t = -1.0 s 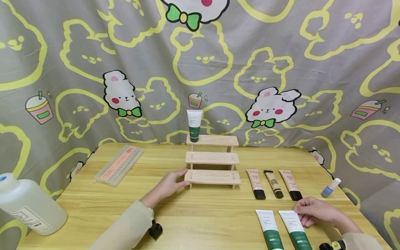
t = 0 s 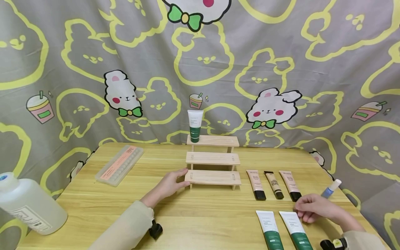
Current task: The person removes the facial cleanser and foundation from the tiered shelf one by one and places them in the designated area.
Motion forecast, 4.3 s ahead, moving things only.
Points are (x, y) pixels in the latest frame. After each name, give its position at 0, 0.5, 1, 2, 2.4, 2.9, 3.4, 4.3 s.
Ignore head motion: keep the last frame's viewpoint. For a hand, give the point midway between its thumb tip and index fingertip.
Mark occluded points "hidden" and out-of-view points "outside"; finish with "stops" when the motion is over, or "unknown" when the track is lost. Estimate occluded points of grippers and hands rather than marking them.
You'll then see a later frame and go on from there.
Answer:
white and green facial cleanser tube: (195, 126) (195, 126) (195, 126) (195, 126) (195, 126) (195, 126) (199, 132) (262, 166)
right hand: (298, 211) (286, 183) (248, 144) (203, 111) (200, 111) (201, 112) (205, 116) (270, 146)

